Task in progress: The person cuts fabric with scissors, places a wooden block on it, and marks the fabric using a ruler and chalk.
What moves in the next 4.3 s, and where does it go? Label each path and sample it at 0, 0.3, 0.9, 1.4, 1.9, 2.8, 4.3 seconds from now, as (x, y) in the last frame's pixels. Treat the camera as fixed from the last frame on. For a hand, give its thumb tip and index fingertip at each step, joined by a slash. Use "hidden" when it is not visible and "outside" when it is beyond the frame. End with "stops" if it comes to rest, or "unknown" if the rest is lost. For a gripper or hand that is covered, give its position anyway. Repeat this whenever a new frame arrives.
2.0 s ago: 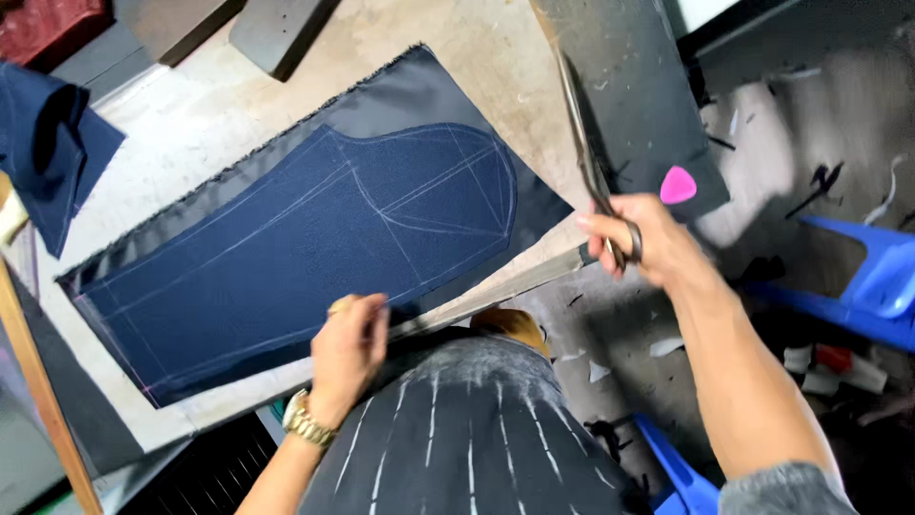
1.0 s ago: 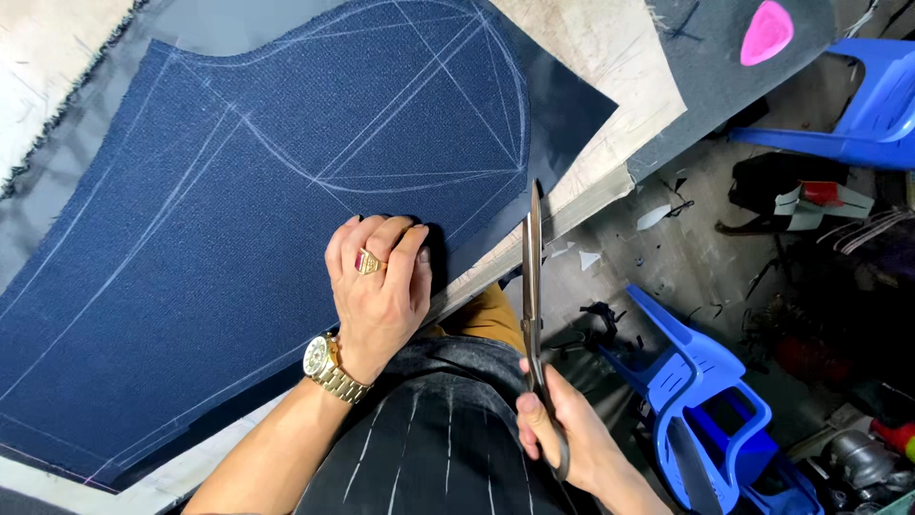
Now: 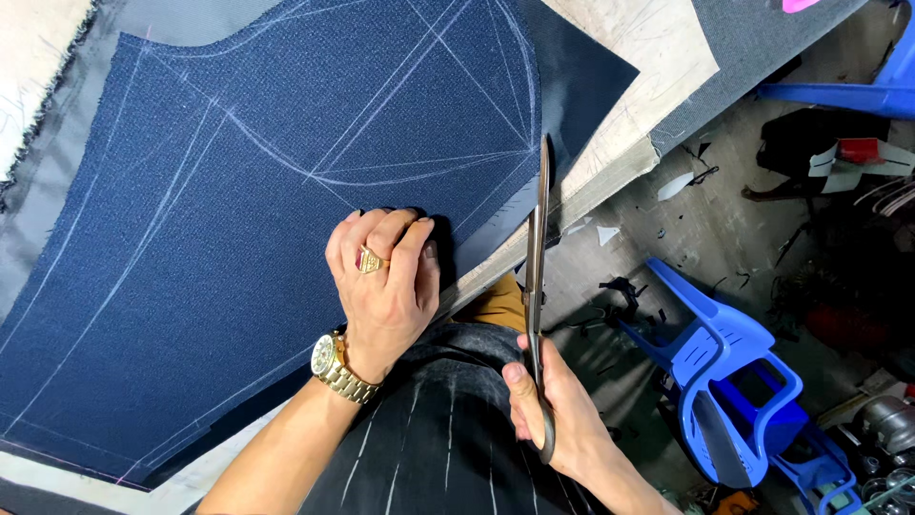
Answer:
large tailor's scissors: (535, 296) (537, 296) (540, 282) (544, 261) (551, 246) (569, 233) (591, 196)
left hand: (418, 241)/(426, 224) (418, 240)/(428, 224) (420, 237)/(429, 221) (419, 238)/(429, 220) (419, 237)/(427, 217) (421, 229)/(429, 214) (434, 228)/(431, 213)
right hand: (507, 365)/(508, 347) (508, 366)/(510, 357) (508, 350)/(512, 340) (512, 333)/(513, 320) (523, 326)/(529, 304) (557, 318)/(557, 305) (590, 279)/(588, 265)

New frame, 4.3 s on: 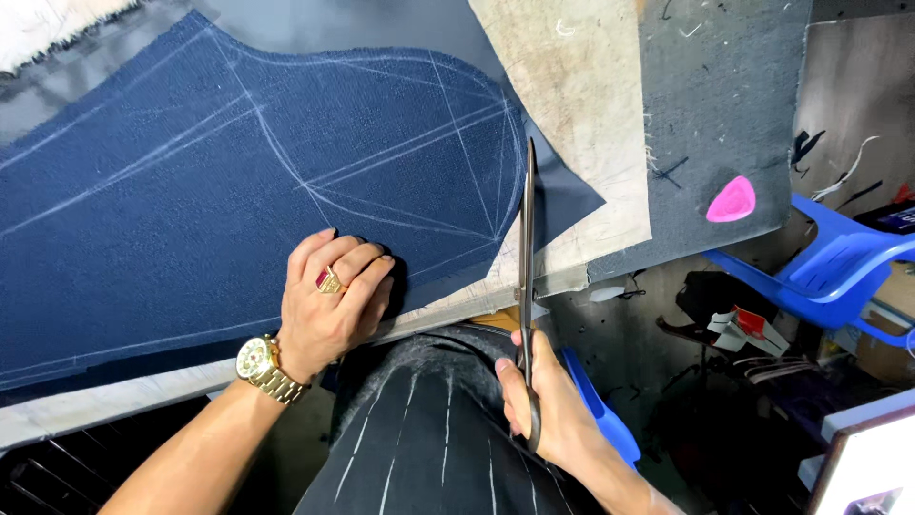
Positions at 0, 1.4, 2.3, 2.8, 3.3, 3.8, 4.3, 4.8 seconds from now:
large tailor's scissors: (526, 293) (557, 279) (574, 263) (586, 251) (595, 243) (605, 225) (615, 213) (649, 236)
left hand: (388, 272)/(390, 260) (387, 268)/(390, 257) (383, 270)/(389, 257) (384, 270)/(390, 258) (387, 270)/(388, 262) (387, 269)/(389, 261) (384, 269)/(386, 264) (443, 262)/(424, 238)
right hand: (500, 361)/(503, 348) (543, 353)/(542, 342) (575, 337)/(570, 323) (586, 332)/(583, 316) (606, 320)/(601, 306) (616, 308)/(606, 287) (637, 289)/(631, 281) (699, 320)/(668, 278)

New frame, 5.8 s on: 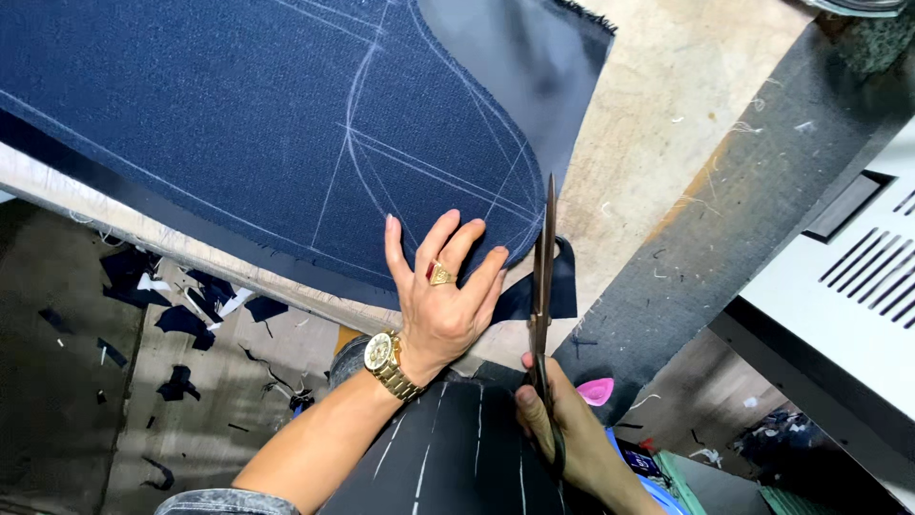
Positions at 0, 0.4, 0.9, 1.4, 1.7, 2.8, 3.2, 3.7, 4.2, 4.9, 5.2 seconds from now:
large tailor's scissors: (540, 323) (545, 319) (562, 319) (571, 298) (579, 293) (605, 298) (600, 291) (610, 300) (608, 362) (593, 264) (585, 264)
left hand: (498, 261)/(503, 254) (496, 261)/(501, 254) (497, 257)/(504, 255) (498, 256)/(504, 250) (497, 254)/(505, 250) outside outside (116, 32)/outside (525, 259)/(516, 184) (518, 214)/(516, 206) (521, 215)/(516, 200)
right hand: (519, 392)/(509, 366) (521, 386)/(518, 369) (546, 383)/(542, 374) (561, 366)/(550, 356) (570, 360)/(565, 358) (600, 367)/(613, 378) (598, 355)/(600, 353) (626, 376)/(599, 348) (672, 457)/(588, 414) (602, 344)/(595, 343) (589, 337)/(571, 332)

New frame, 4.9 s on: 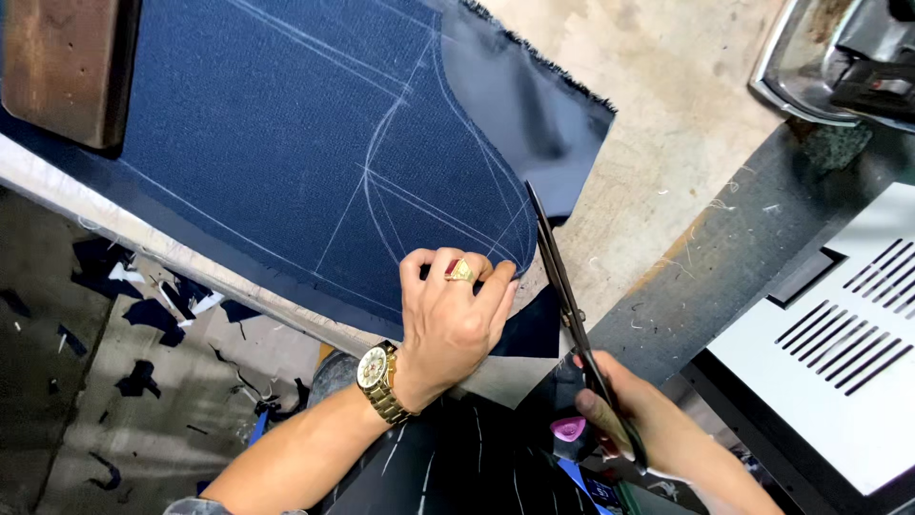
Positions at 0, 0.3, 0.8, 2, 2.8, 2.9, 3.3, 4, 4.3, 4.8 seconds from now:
large tailor's scissors: (573, 319) (566, 318) (564, 319) (592, 310) (587, 288) (589, 289) (594, 287) (586, 262) (588, 261) (577, 244)
navy chalk-marked fabric piece: (293, 129) (293, 129) (293, 129) (293, 129) (293, 129) (293, 129) (293, 129) (295, 155) (288, 151) (289, 140)
left hand: (510, 274)/(510, 267) (512, 274)/(510, 261) (511, 271)/(508, 264) (509, 271)/(509, 268) (501, 268)/(502, 270) (501, 270)/(503, 268) (501, 270)/(501, 270) (489, 272)/(490, 272) (485, 275)/(487, 273) (473, 287)/(473, 274)
right hand: (576, 397)/(569, 392) (565, 389)/(548, 380) (561, 390)/(545, 381) (597, 381)/(612, 388) (603, 362)/(607, 369) (607, 361)/(605, 367) (613, 359)/(608, 364) (605, 339)/(617, 341) (605, 336)/(628, 342) (595, 326)/(608, 325)

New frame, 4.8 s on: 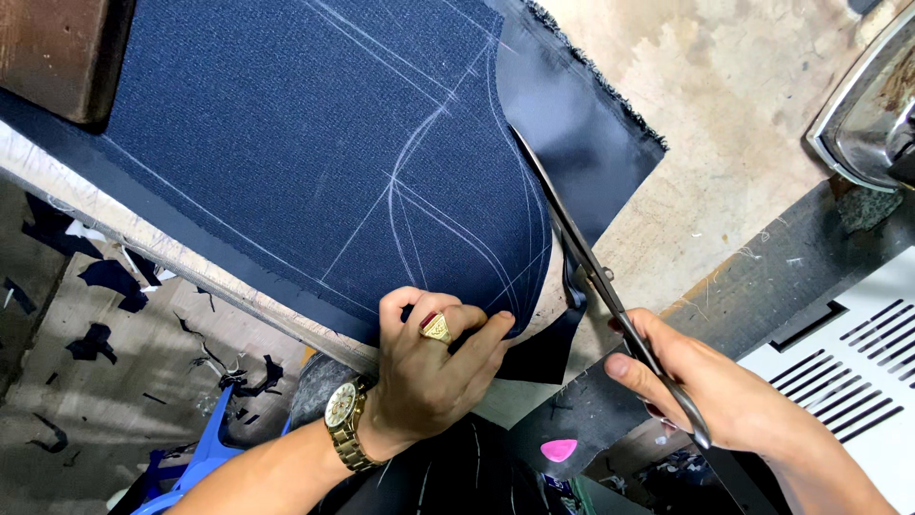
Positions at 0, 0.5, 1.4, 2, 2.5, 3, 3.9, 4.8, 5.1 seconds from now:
large tailor's scissors: (600, 278) (597, 280) (574, 267) (552, 270) (524, 265) (499, 252) (469, 225) (606, 289) (651, 298)
navy chalk-marked fabric piece: (315, 143) (308, 134) (309, 117) (309, 105) (302, 102) (291, 98) (292, 89) (272, 97) (248, 126)
dark satin lining fabric: (293, 293) (288, 287) (281, 274) (265, 258) (245, 246) (227, 234) (206, 218) (182, 227) (193, 304)
left hand: (503, 328)/(508, 316) (483, 324)/(493, 311) (457, 328)/(464, 312) (428, 321)/(426, 316) (390, 328)/(398, 320) (365, 323)/(371, 318) (336, 301)/(334, 297) (350, 303)/(342, 310) (428, 343)/(427, 337)
right hand: (612, 367)/(624, 365) (607, 371)/(628, 374) (571, 356)/(592, 363) (535, 356)/(553, 365) (497, 342)/(514, 357) (457, 324)/(468, 318) (410, 288)/(426, 289) (517, 315)/(564, 318) (591, 307)/(633, 323)

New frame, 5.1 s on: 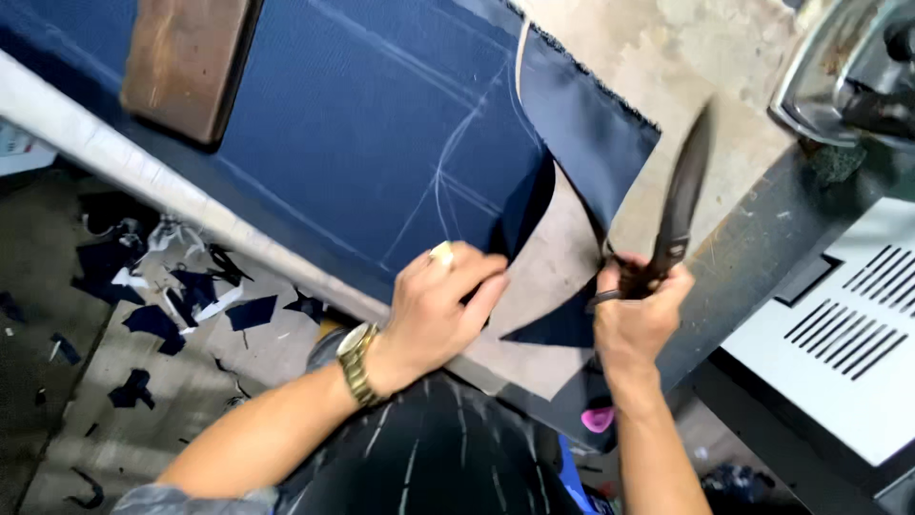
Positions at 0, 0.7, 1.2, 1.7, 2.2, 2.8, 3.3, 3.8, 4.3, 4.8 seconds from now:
large tailor's scissors: (669, 243) (623, 417) (569, 396) (547, 371) (541, 367) (539, 371) (509, 355) (510, 356) (493, 347) (473, 339)
navy chalk-marked fabric piece: (343, 129) (457, 248) stops
dark satin lining fabric: (322, 253) (333, 331) stops
dark satin lining offcut: (593, 143) (326, 349) (295, 306) stops
left hand: (498, 274)/(496, 269) (340, 425)/(356, 402) (446, 373)/(457, 355) (450, 344)/(462, 352) (450, 342)/(460, 350) (449, 342)/(459, 351) (448, 343)/(458, 352) (442, 344)/(450, 348) (397, 328)/(349, 315) (401, 326)/(352, 313)
right hand: (618, 261)/(657, 266) (643, 495)/(624, 472) (622, 468)/(587, 436) (591, 450)/(589, 431) (585, 447)/(572, 420) (579, 446)/(588, 429) (550, 429)/(546, 410) (551, 433)/(556, 410) (532, 424)/(533, 404) (507, 415)/(515, 394)

